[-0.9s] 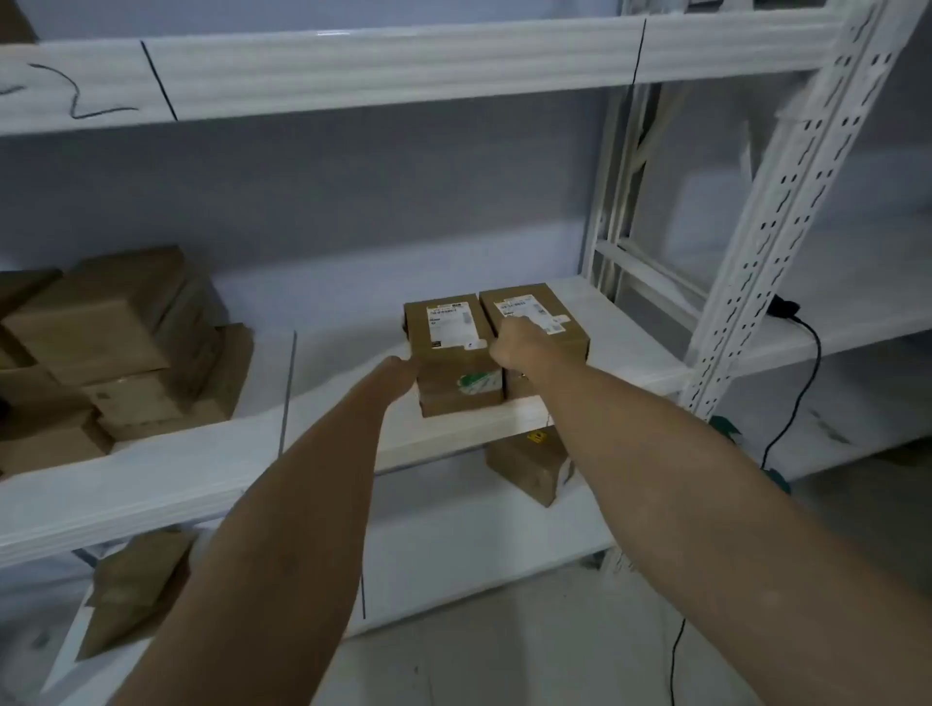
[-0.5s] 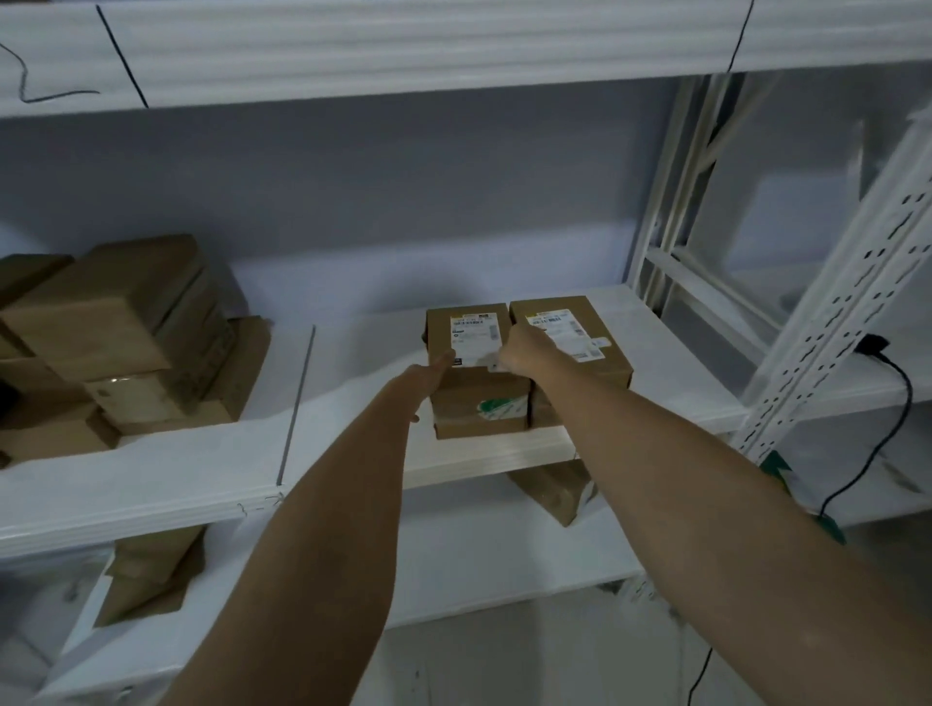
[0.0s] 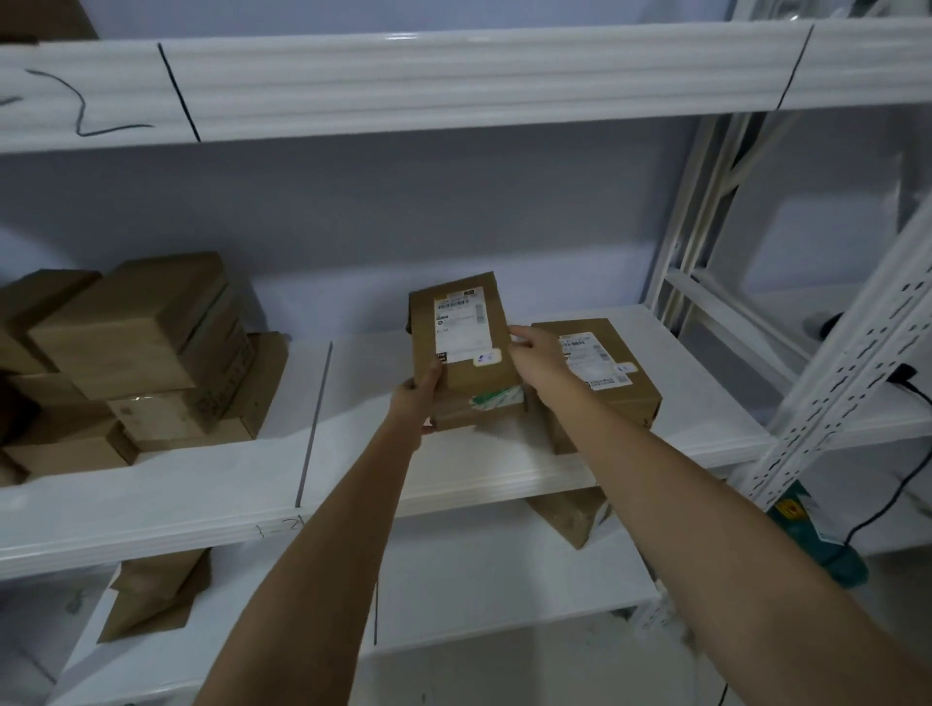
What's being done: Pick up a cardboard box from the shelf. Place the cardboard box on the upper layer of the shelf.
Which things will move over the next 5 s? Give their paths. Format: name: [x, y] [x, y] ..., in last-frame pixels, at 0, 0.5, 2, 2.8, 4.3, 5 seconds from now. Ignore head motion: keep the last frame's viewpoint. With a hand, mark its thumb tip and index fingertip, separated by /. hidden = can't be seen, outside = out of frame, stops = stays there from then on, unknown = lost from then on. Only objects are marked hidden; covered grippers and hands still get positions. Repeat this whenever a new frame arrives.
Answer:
cardboard box with green striped tape: [465, 349] [447, 312] outside hidden outside outside
left hand: [443, 360]/[435, 380] [430, 365]/[405, 334] outside unknown
right hand: [507, 343]/[498, 335] [505, 356]/[503, 328] outside unknown

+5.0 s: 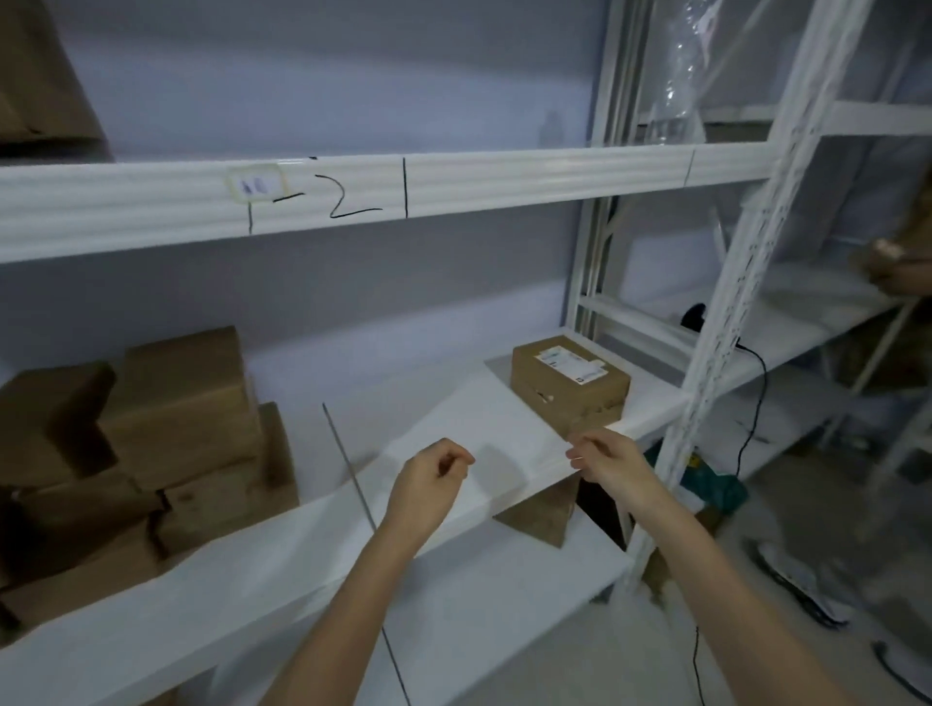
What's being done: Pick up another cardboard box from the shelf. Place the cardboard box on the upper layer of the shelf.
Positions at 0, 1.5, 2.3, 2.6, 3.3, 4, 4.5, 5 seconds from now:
plain cardboard box with A313 label: [568, 386] [579, 375] [568, 367] [569, 362] [511, 417] [352, 276] outside outside
left hand: [459, 462]/[476, 466] [582, 368]/[557, 380] [584, 385]/[539, 368] [583, 392]/[534, 365] [533, 475]/[474, 425] [391, 483]/[191, 279] outside [66, 66]/outside
right hand: [579, 440]/[570, 442] [604, 356]/[593, 364] [615, 386]/[594, 363] [617, 387]/[600, 355] [593, 434]/[562, 383] [533, 409]/[494, 272] [293, 28]/outside [245, 96]/outside

